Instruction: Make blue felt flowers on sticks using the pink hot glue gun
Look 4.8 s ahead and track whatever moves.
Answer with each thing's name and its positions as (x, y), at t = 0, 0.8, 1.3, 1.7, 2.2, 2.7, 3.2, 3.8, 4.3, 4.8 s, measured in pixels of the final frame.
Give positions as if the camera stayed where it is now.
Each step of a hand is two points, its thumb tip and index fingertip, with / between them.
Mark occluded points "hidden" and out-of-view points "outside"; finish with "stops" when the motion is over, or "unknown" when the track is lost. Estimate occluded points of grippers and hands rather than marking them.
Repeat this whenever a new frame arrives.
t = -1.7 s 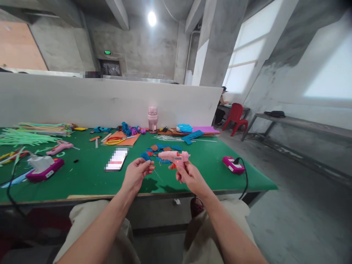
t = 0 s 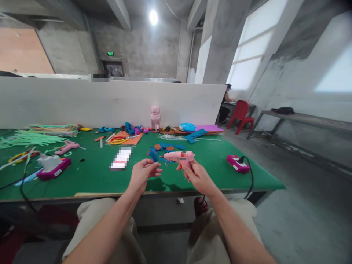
pink hot glue gun: (182, 158) (178, 159) (178, 160) (179, 159) (178, 160) (179, 159) (187, 155) (200, 155) (196, 159) (197, 161)
right hand: (184, 166)/(179, 169) (181, 168)/(178, 170) (181, 168)/(178, 170) (181, 168)/(177, 169) (181, 169)/(176, 165) (181, 168)/(178, 167) (190, 160)/(185, 161) (197, 160)/(197, 160) (195, 163)/(198, 160) (163, 168)/(163, 168)

